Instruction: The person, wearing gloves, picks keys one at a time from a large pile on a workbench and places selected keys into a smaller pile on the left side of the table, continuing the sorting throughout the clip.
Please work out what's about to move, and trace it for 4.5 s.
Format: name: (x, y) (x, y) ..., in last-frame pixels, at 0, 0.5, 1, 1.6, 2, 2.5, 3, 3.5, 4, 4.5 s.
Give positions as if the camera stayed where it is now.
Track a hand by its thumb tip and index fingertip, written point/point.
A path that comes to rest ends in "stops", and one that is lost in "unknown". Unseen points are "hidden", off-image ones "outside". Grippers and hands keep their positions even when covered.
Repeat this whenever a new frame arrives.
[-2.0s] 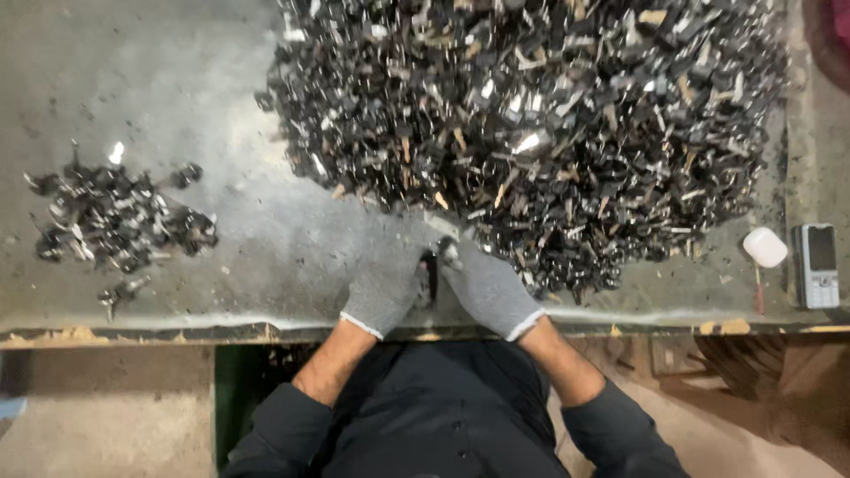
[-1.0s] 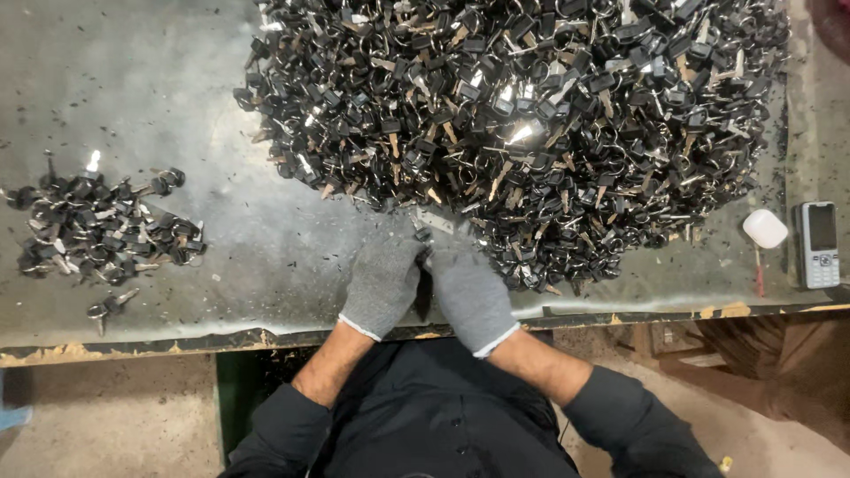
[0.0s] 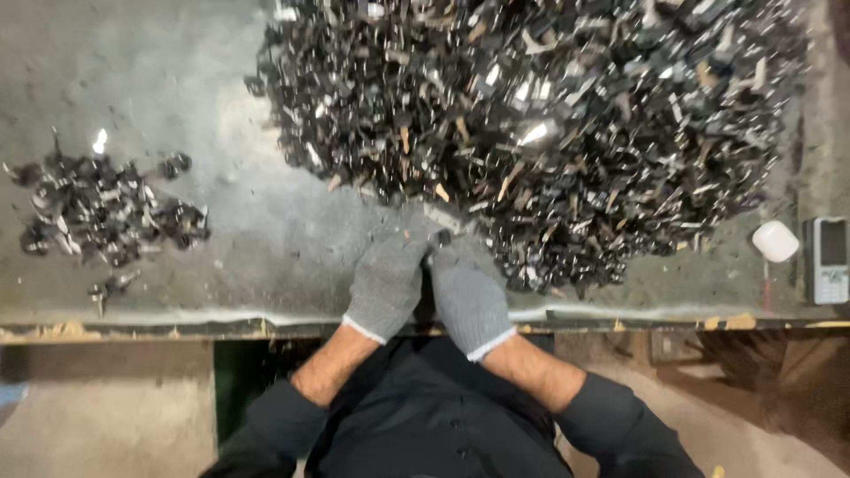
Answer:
black-headed keys on a ring: (440, 242) (434, 247) (200, 193) stops
left hand: (408, 262)/(425, 242) (416, 263)/(423, 245) (390, 208)/(387, 192) (419, 255)/(420, 217) (419, 250)/(423, 232) (423, 249)/(429, 234) (422, 253)/(432, 220) (418, 252)/(424, 232) (422, 271)/(422, 259) (419, 269)/(405, 255)
right hand: (449, 276)/(455, 261) (445, 269)/(450, 253) (438, 285)/(445, 269) (438, 270)/(452, 247) (448, 259)/(450, 238) (455, 258)/(467, 243) (449, 260)/(451, 244) (443, 258)/(452, 249) (456, 266)/(461, 248) (451, 280)/(455, 259)

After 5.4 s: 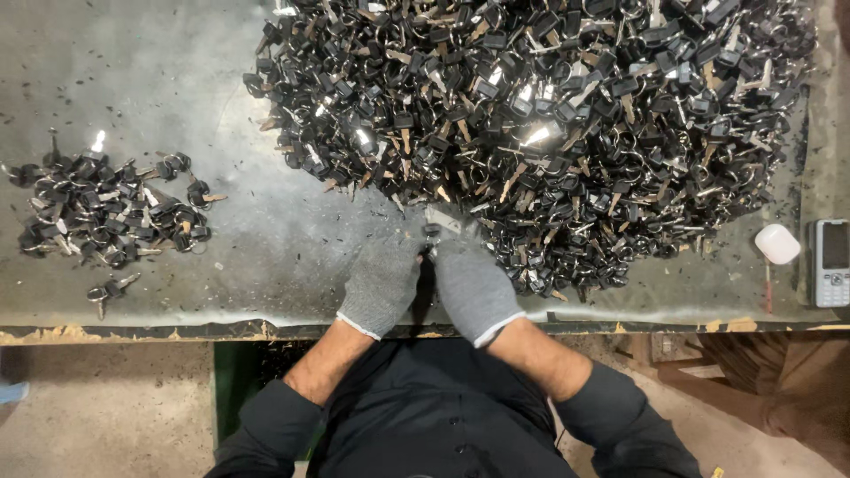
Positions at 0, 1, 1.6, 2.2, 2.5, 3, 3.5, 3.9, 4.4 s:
black-headed keys on a ring: (432, 235) (429, 233) (434, 244) (164, 285) stops
black-headed keys on a ring: hidden hidden hidden hidden (406, 221) (426, 242) (439, 233) (436, 250) (424, 236)
left hand: (414, 259)/(419, 242) (414, 262)/(415, 241) (419, 270)/(416, 254) (421, 214)/(416, 201) (424, 252)/(425, 236) (423, 258)/(413, 224) (421, 258)/(423, 235) (431, 277)/(420, 256) (428, 244)/(422, 217)
right hand: (450, 264)/(456, 249) (440, 262)/(450, 243) (447, 269)/(454, 260) (447, 277)/(455, 255) (445, 278)/(448, 253) (441, 281)/(454, 243) (448, 265)/(460, 250) (455, 269)/(472, 246) (452, 273)/(471, 248)

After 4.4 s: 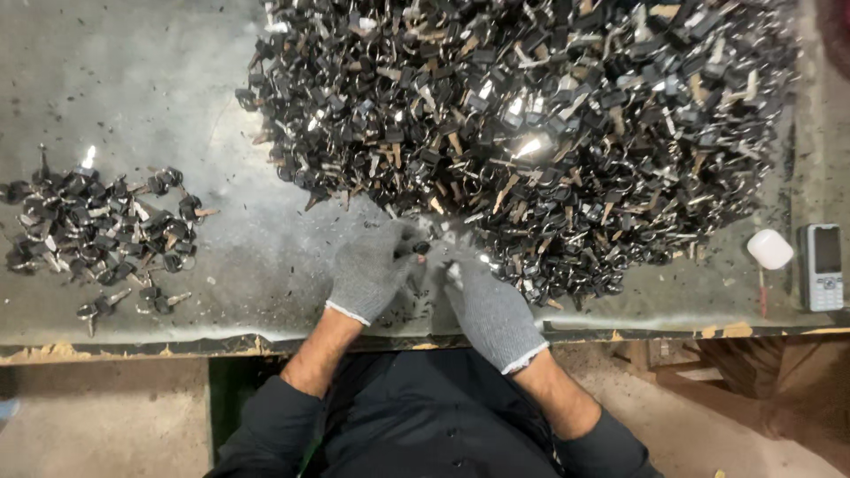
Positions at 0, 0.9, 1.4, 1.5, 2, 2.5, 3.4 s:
black-headed keys on a ring: (418, 247) (430, 247) (428, 247) (427, 247) (429, 246) (426, 250) (431, 260)
left hand: (423, 255)/(416, 228) (414, 265)/(412, 253) (413, 262)/(419, 234) (413, 263)/(418, 234) (421, 267)/(421, 234) (418, 267)/(422, 246) (416, 273)/(410, 234)
right hand: (447, 283)/(466, 258) (451, 272)/(455, 257) (450, 273)/(455, 254) (446, 274)/(450, 261) (448, 263)/(459, 258) (445, 274)/(450, 266) (449, 301)/(440, 274)

